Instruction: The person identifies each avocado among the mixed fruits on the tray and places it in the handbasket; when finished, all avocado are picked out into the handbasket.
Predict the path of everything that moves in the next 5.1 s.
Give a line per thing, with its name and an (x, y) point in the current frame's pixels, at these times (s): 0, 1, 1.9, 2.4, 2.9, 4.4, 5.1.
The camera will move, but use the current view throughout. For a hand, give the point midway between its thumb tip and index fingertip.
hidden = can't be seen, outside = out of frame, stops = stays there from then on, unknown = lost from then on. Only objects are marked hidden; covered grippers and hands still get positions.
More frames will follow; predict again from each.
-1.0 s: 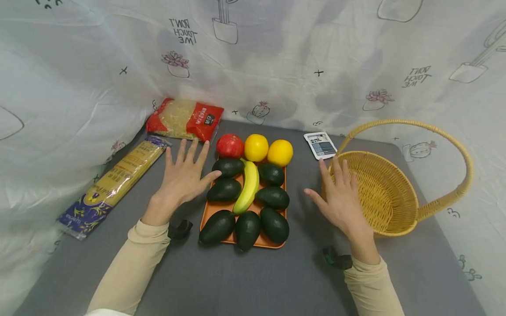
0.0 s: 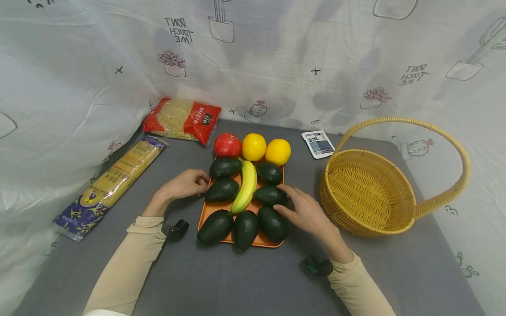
dark green avocado: (270, 196) (329, 177) (342, 194) stops
dark green avocado: (273, 224) (273, 224) (273, 224) (273, 224) (268, 223) (368, 206) (373, 208)
right hand: (274, 198) (333, 179) (345, 192) (286, 210) (260, 223) (363, 204) (262, 223)

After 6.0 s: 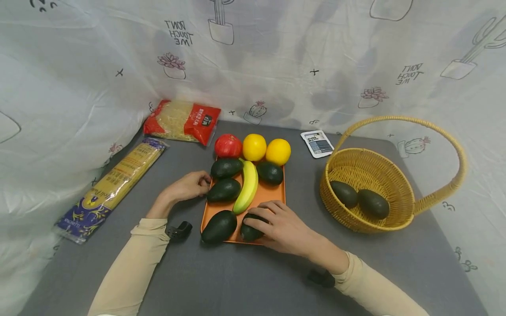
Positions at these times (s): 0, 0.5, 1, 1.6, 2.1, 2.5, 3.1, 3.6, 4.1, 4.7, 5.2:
dark green avocado: (254, 226) (340, 168) (345, 169) (340, 175) stops
dark green avocado: (270, 173) (270, 173) (270, 173) (270, 173) (270, 173) (267, 172) (271, 176) (330, 165) (370, 164) (357, 174) (359, 175)
right hand: (249, 230) (337, 170) (345, 170) (336, 170) (289, 179) (264, 171) (269, 176) (331, 165) (373, 166) (361, 172) (336, 170)

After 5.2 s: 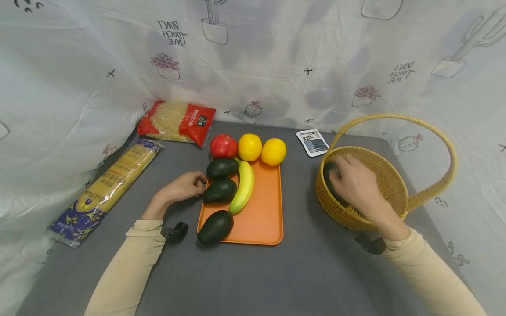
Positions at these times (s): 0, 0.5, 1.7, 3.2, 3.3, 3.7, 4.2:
dark green avocado: (216, 227) (216, 227) (278, 190) (377, 188) stops
right hand: (331, 168) (229, 224) (276, 191) (376, 184) (369, 178) (284, 179) (211, 197)

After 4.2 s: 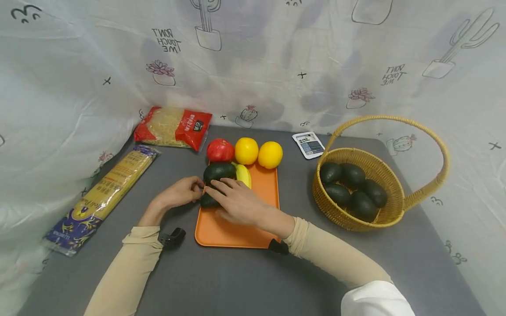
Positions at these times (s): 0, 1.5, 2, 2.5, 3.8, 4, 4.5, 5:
dark green avocado: (213, 197) (356, 169) stops
dark green avocado: (220, 172) (220, 172) (220, 172) (220, 172) (216, 173) (216, 174) (217, 178) (217, 191)
right hand: (208, 201) (352, 168) (353, 182) (349, 175) (214, 180) (215, 181) (213, 187) (209, 193)

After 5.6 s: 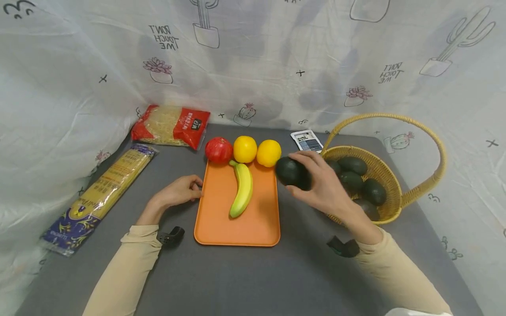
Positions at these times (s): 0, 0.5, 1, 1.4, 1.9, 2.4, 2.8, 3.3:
dark green avocado: (293, 173) (352, 183) (359, 186) (358, 186) (358, 186) (357, 189) (351, 192) hidden
right hand: (286, 174) (348, 182) (356, 187) (356, 187) (355, 186) (352, 191) (346, 196) unknown

